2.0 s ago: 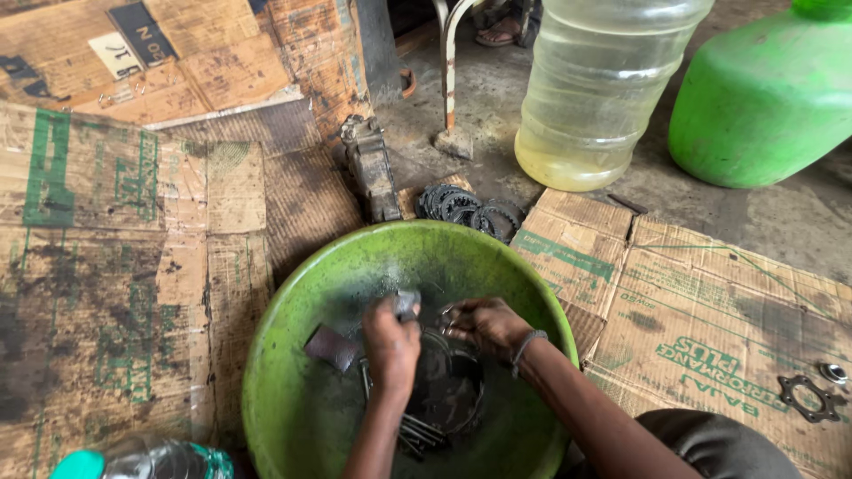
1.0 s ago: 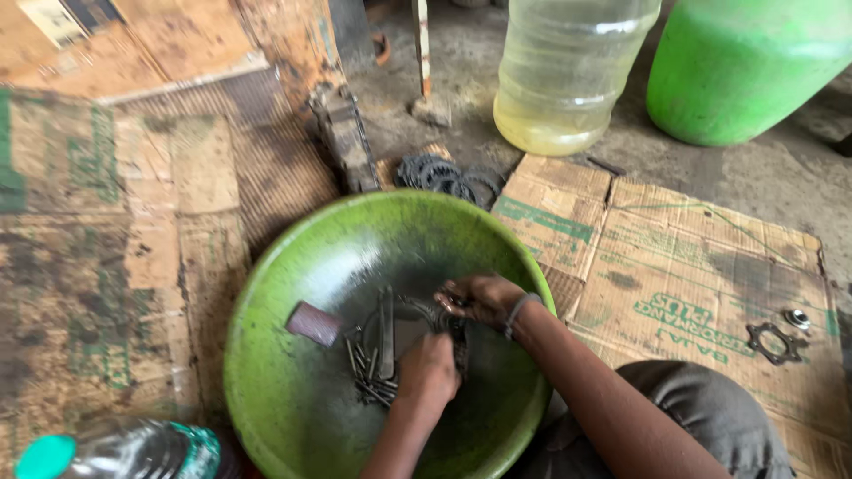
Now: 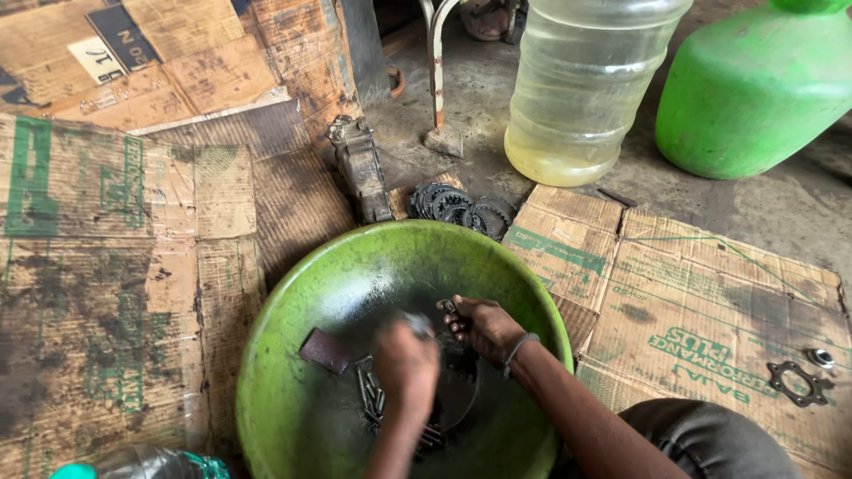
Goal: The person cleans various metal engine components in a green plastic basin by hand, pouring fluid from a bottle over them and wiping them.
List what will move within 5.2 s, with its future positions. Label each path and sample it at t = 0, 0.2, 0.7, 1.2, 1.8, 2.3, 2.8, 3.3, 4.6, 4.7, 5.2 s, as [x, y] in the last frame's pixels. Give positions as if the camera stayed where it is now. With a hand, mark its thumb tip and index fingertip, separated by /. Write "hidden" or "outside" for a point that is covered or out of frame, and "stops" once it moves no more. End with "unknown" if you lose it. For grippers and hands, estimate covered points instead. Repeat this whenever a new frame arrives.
bunch of shiny metal sleeves: [417, 325] [424, 321] [447, 309] [441, 299] [434, 285] [444, 279] [423, 300] hidden [438, 287] [433, 285] [442, 299]
handful of small nuts and washers: [454, 317] [455, 311] [464, 327] [457, 322] [452, 324] [449, 328] [455, 320] [473, 316] [453, 329] [457, 328] [463, 316]
left hand: [426, 337]/[409, 328] [441, 375]/[439, 369] [441, 323]/[439, 294] [443, 373]/[443, 374] [452, 297]/[450, 268] [451, 293]/[460, 273] [437, 312]/[444, 302] [468, 392]/[471, 377] [437, 297]/[444, 287] [432, 297]/[441, 287] [459, 363]/[458, 360]
right hand: [453, 297]/[442, 306] [458, 288]/[443, 303] [452, 304]/[451, 324] [455, 299]/[456, 319] [449, 318]/[445, 317] [445, 319]/[438, 316] [458, 309]/[450, 309] [462, 298]/[466, 313] [440, 317]/[435, 322] [443, 314]/[437, 317] [465, 320]/[462, 319]

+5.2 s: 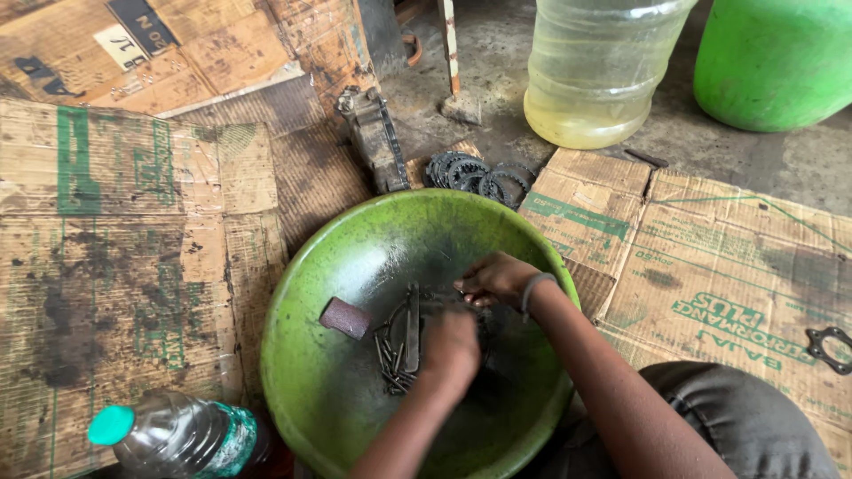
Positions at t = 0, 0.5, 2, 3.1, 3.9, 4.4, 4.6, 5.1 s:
bunch of shiny metal sleeves: [435, 268] [445, 281] [411, 272] [340, 306] [360, 303] [369, 302] [381, 303] [386, 312]
handful of small nuts and washers: [466, 286] hidden [447, 285] [440, 294] hidden hidden hidden hidden
left hand: [463, 330]/[463, 328] [450, 299]/[447, 280] [418, 280]/[404, 262] [355, 308]/[350, 307] [370, 307]/[350, 291] [379, 308]/[365, 297] [389, 311]/[376, 297] [393, 321]/[381, 308]
right hand: [467, 290]/[466, 289] [465, 282]/[448, 281] [443, 266]/[447, 285] [448, 288]/[436, 290] [440, 352]/[437, 346] [489, 317]/[476, 313] [481, 332]/[476, 325] [474, 352]/[478, 332]

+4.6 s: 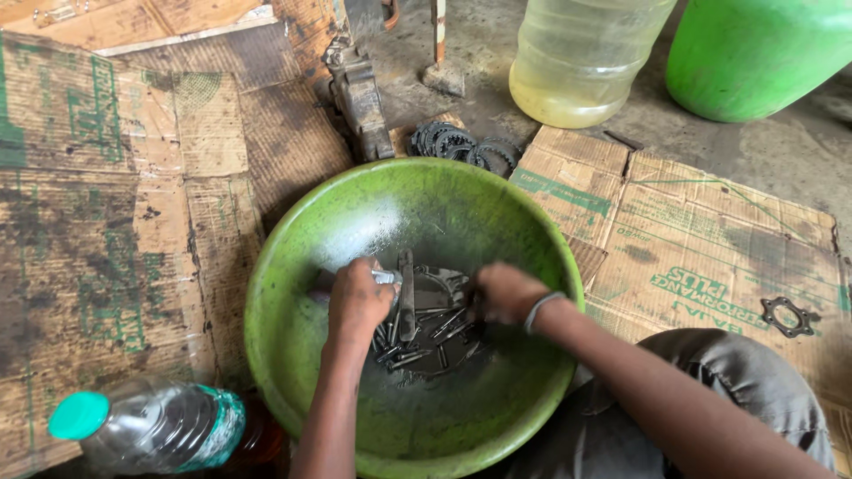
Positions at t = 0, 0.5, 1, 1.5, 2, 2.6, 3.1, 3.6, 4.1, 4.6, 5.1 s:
bunch of shiny metal sleeves: [383, 277] [388, 286] [390, 286] [378, 293] [378, 283] hidden hidden hidden hidden hidden hidden
handful of small nuts and washers: hidden hidden hidden hidden hidden hidden hidden [414, 265] [412, 258] [442, 233] [425, 247]
left hand: [393, 285]/[377, 271] [397, 295]/[382, 282] [394, 295]/[383, 280] [382, 297]/[364, 288] [380, 289]/[364, 279] [403, 301]/[406, 279] [388, 304]/[373, 289] [402, 309]/[399, 296] [470, 345]/[465, 324] [481, 348]/[471, 331] [464, 351]/[462, 340]
right hand: [483, 306]/[477, 300] [472, 327]/[475, 307] [490, 272]/[480, 269] [462, 294]/[454, 286] [441, 269]/[441, 266] [443, 268]/[444, 271] [412, 274]/[406, 266] [411, 271]/[399, 257] [418, 256]/[403, 247] [432, 219]/[429, 221] [424, 253]/[413, 248]

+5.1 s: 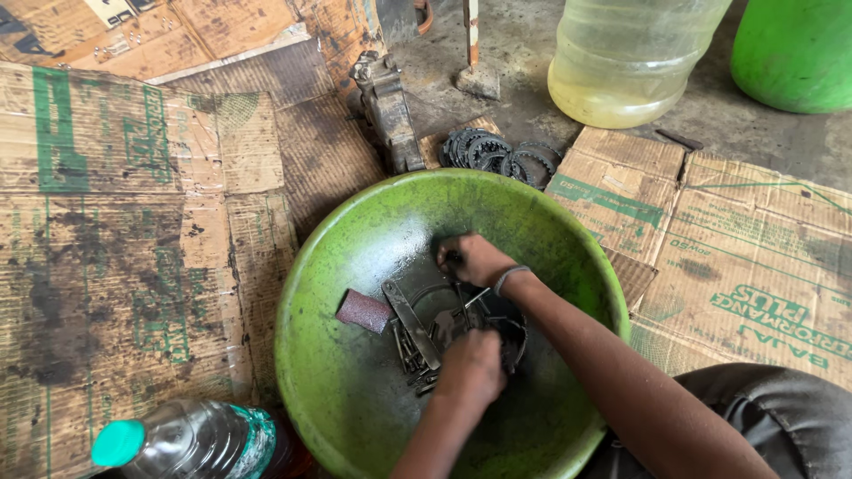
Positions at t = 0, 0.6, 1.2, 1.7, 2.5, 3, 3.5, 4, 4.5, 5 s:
bunch of shiny metal sleeves: hidden hidden hidden hidden [479, 282] [476, 270] [384, 305] hidden hidden hidden
handful of small nuts and washers: [451, 259] [444, 257] [447, 266] [461, 280] [484, 306] [466, 324] [461, 323] [472, 323] [482, 323] [493, 323]
flat metal strip with a hole: [411, 323] [411, 323] [411, 323] [411, 323] [411, 323] [411, 323] [411, 323] [453, 297] [452, 295] [460, 299]
bunch of long steel bolts: [415, 361] [415, 361] [415, 361] [415, 361] [415, 361] [415, 361] [415, 361] [415, 361] [432, 370] [444, 381]
left hand: [490, 373]/[488, 360] [492, 366]/[485, 345] [492, 373]/[485, 353] [497, 377]/[494, 353] [490, 299]/[490, 282] [475, 287]/[491, 272] [400, 313]/[396, 305] [386, 324]/[378, 320] [399, 359]/[400, 354] [458, 336]/[455, 327]
right hand: [450, 266]/[439, 260] [436, 270]/[432, 256] [446, 272]/[440, 266] [408, 293]/[421, 283] [476, 287]/[466, 291] [458, 304]/[444, 307] [436, 307]/[435, 317] [465, 324]/[470, 311] [481, 273]/[491, 273] [476, 297]/[475, 316]

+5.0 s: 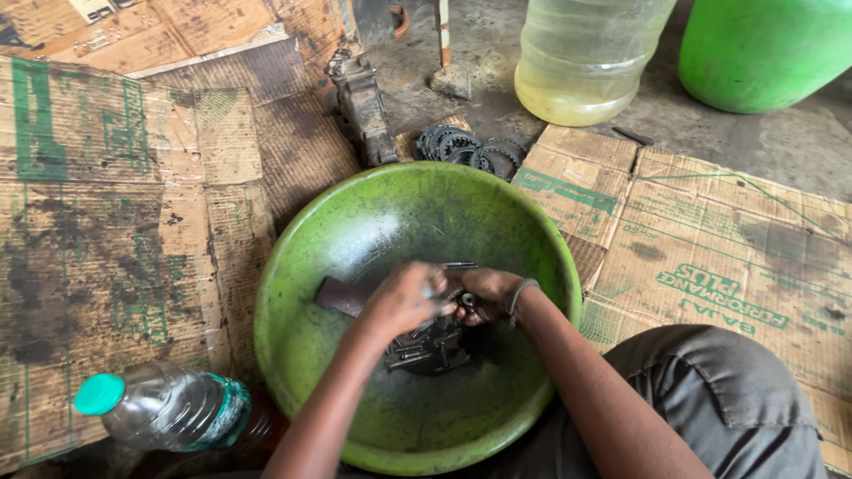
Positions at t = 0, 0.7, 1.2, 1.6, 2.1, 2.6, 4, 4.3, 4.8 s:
handful of small nuts and washers: [467, 302] [488, 286] [458, 291] [452, 289] [473, 270] [473, 288] [459, 275] hidden hidden
bunch of long steel bolts: [421, 350] [397, 343] [404, 346] [404, 346] [416, 336] [424, 335] [409, 339] [403, 342] [409, 329]
left hand: [434, 309]/[431, 302] [445, 347]/[456, 324] [457, 258]/[459, 243] [453, 249]/[452, 234] [402, 327]/[397, 319] [410, 324]/[411, 320] [388, 336]/[402, 325] [373, 342]/[375, 343] [404, 298]/[405, 288]
right hand: [453, 279]/[451, 295] [483, 270]/[476, 273] [452, 278]/[443, 280] [442, 276]/[444, 278] [462, 247]/[457, 261] [460, 266]/[461, 281] [450, 254]/[458, 278] [488, 239]/[492, 245] [491, 229]/[493, 229]

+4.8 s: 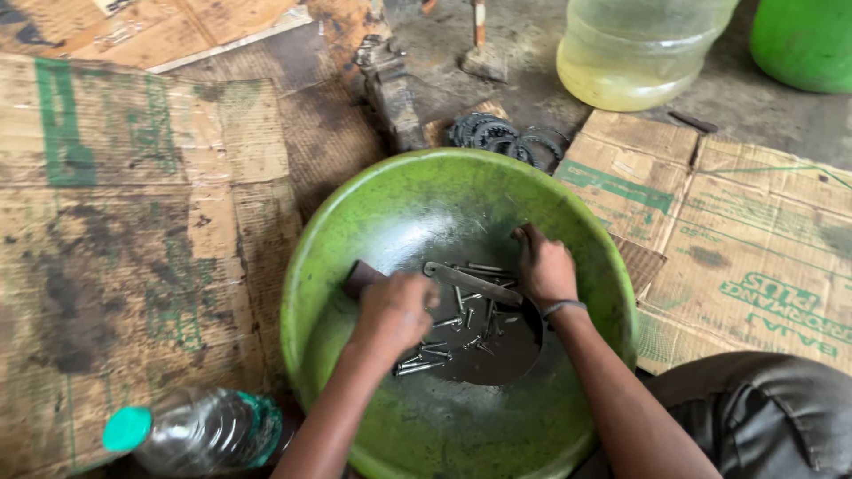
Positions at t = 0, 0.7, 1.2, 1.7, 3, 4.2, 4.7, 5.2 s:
handful of small nuts and washers: hidden hidden hidden [529, 259] [509, 254] [522, 261] stops
flat metal strip with a hole: [473, 283] [473, 283] [473, 283] [473, 283] [473, 283] [465, 288] [425, 335] [404, 308]
bunch of long steel bolts: [430, 346] [432, 321] [447, 325] [472, 350] [472, 350] [472, 350] [472, 350] [445, 348]
left hand: [425, 312]/[426, 301] [466, 339]/[465, 329] [475, 344]/[474, 349] [476, 308]/[474, 283] [487, 362]/[490, 362] [471, 322]/[471, 299] [435, 312]/[435, 287] [464, 346]/[474, 333]
right hand: [519, 234]/[522, 233] [528, 226]/[526, 225] [504, 247]/[502, 261] [525, 236]/[526, 249] [504, 233]/[502, 240] [519, 227]/[517, 248] [502, 235]/[515, 266] [514, 235]/[511, 255]

